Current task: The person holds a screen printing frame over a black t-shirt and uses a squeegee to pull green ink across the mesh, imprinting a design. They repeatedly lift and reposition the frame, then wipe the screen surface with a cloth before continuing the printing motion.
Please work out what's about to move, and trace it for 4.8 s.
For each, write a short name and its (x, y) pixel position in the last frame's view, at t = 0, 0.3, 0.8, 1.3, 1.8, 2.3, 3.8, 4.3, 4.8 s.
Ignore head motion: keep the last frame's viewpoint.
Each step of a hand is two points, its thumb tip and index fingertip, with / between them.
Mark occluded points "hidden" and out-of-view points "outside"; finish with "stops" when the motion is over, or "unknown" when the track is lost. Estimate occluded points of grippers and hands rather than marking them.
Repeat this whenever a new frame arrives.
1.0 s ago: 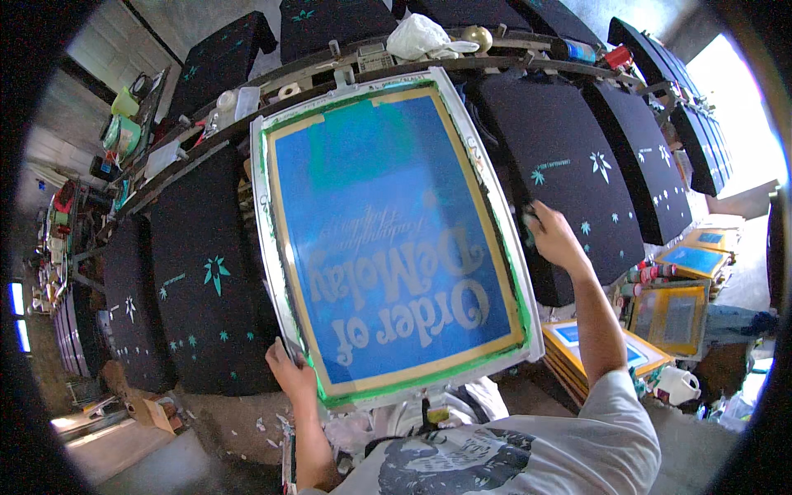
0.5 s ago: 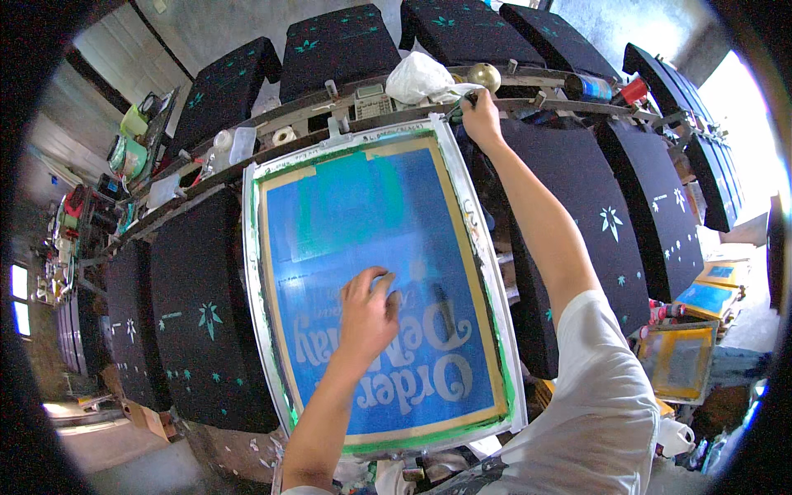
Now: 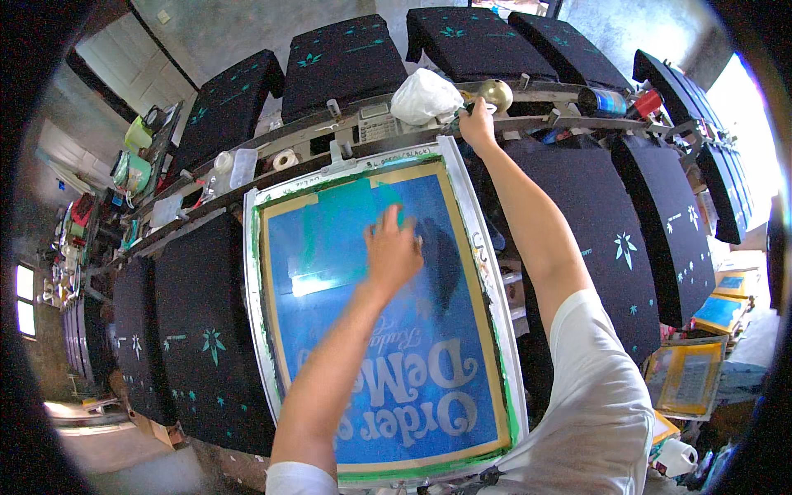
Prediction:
screen printing frame with blue mesh: (375, 303) (379, 293) (373, 296) (374, 291) (377, 295) (376, 320) (378, 329) (379, 322) (375, 310)
small green-stained metal hand tool: (459, 116) (461, 118) (462, 116) (464, 114) (496, 176) (531, 262) (529, 405) (530, 403) (491, 195)
left hand: (415, 243)/(411, 222) (399, 193)/(390, 168) (400, 185)/(389, 167) (398, 187)/(387, 161) (401, 188)/(394, 163) (297, 284)/(285, 262) (281, 419)/(271, 407) (281, 420)/(270, 406) (377, 246)/(374, 224)
right hand: (461, 110)/(472, 102) (461, 115)/(470, 105) (416, 126)/(413, 119) (464, 111)/(470, 103) (429, 129)/(424, 121) (525, 247)/(519, 222) (530, 399)/(531, 382) (531, 402)/(530, 381) (500, 195)/(496, 184)

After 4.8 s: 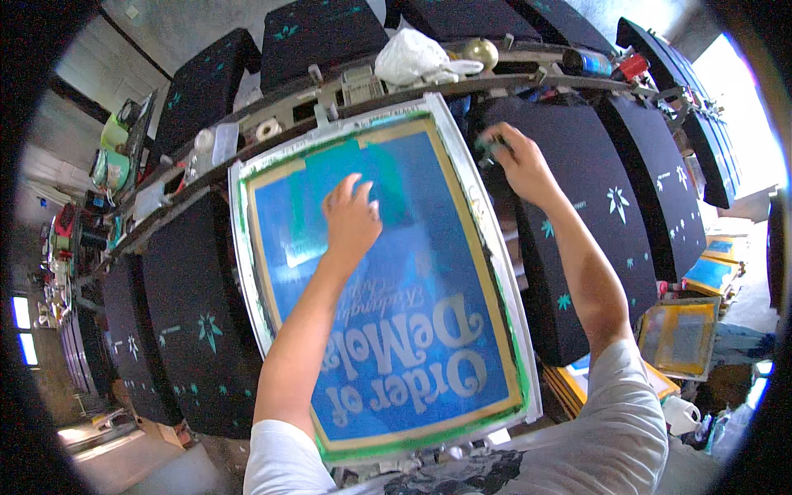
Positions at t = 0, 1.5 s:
screen printing frame with blue mesh: (375, 272) (371, 250)
small green-stained metal hand tool: (489, 148) (427, 67)
left hand: (373, 206)/(369, 183) (399, 152)/(397, 119)
right hand: (498, 148)/(493, 138) (427, 69)/(428, 58)

